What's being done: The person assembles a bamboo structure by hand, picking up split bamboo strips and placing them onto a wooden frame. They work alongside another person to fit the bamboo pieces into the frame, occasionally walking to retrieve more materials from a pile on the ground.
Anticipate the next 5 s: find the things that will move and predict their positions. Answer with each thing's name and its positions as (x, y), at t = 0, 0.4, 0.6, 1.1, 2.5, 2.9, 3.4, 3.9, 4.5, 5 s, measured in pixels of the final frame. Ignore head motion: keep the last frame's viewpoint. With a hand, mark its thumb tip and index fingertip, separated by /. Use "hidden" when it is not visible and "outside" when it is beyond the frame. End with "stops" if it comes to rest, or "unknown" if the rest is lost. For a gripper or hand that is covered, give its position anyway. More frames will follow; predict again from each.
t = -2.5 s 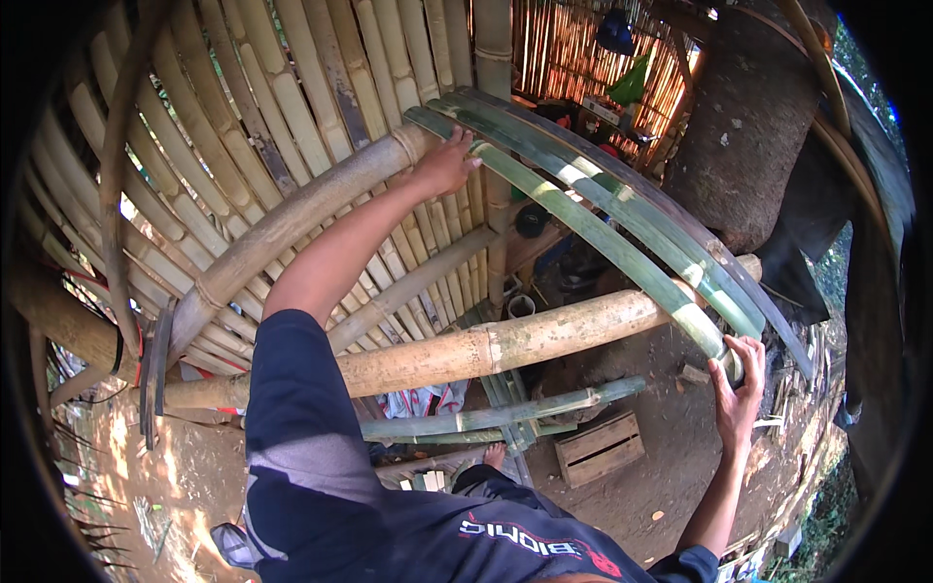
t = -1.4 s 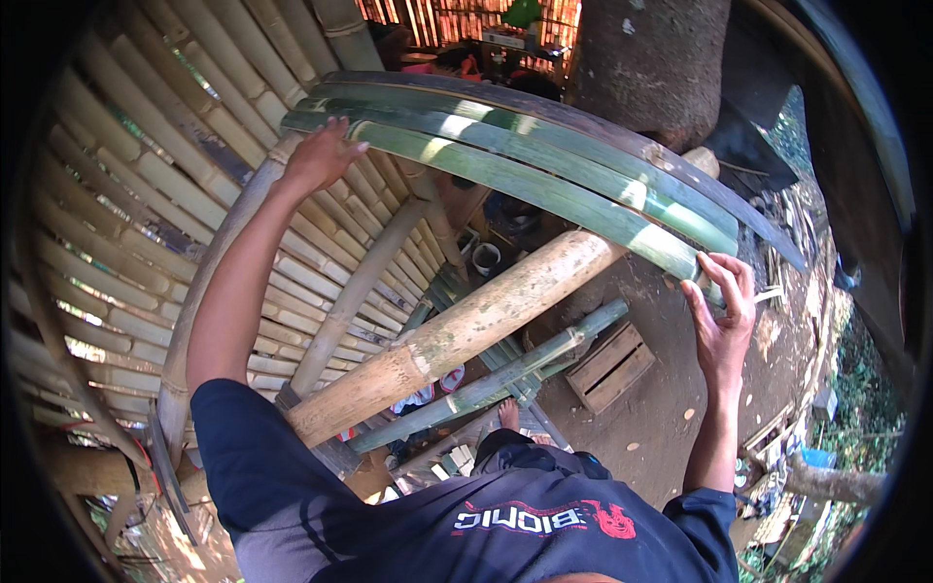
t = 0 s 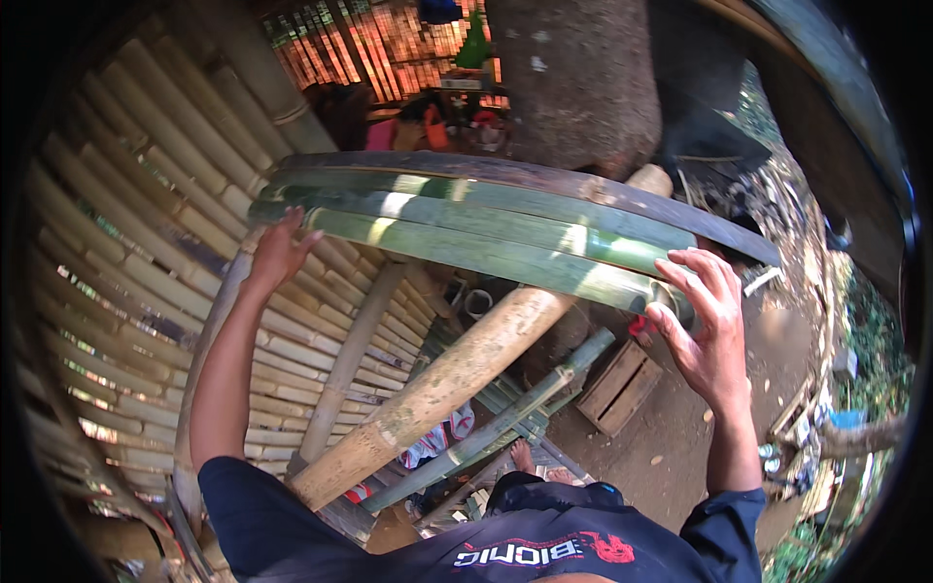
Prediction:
green split bamboo strip: (478, 254) (461, 246) (455, 242) (426, 241) (478, 241) stops
left hand: (317, 236)/(299, 209) (322, 235)/(299, 210) (326, 235)/(302, 209) (327, 238)/(304, 213) (384, 162)/(379, 140) (361, 195)/(357, 186) (497, 531)/(485, 536) (516, 561)/(519, 562) (597, 439)/(600, 426) (538, 460)/(550, 472)
right hand: (649, 315)/(665, 265) (403, 217)/(396, 135) (382, 210)/(387, 150) (389, 227)/(395, 168) (665, 339)/(666, 277) (651, 485)/(654, 486) (675, 488)/(671, 489) (665, 465)/(664, 466) (682, 478)/(679, 480) (672, 471)/(668, 472)

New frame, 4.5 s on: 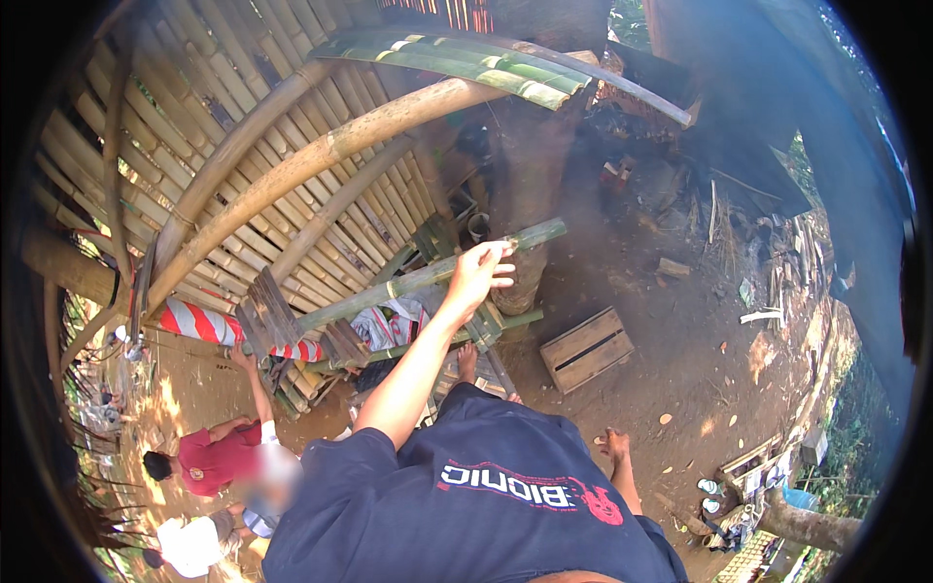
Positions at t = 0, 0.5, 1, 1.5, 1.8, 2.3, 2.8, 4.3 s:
green split bamboo strip: (445, 66) (445, 66) (451, 76) (432, 69) (482, 121) (462, 220) (331, 317) (387, 419)
green split bamboo strip: (456, 54) (456, 54) (456, 54) (432, 51) (472, 112) (454, 218) (338, 293) (387, 406)
green split bamboo strip with pale underside: (469, 47) (469, 47) (469, 47) (443, 41) (482, 96) (458, 194) (304, 316) (372, 421)
dark weathered bamboo strip: (532, 50) (532, 50) (508, 43) (458, 31) (505, 69) (488, 194) (313, 394) (383, 441)
left hand: (497, 249)/(508, 251) (446, 270)/(456, 293) (519, 97)/(550, 108) (558, 92)/(561, 89) (578, 210)/(584, 208) (550, 395)/(548, 376) (492, 456)/(490, 434) (530, 453)/(528, 441)
right hand: (607, 428)/(604, 431) (595, 405)/(592, 408) (577, 61)/(613, 46) (538, 66)/(568, 78) (561, 174)/(567, 167) (543, 384)/(560, 353) (490, 448)/(486, 414) (520, 451)/(513, 430)

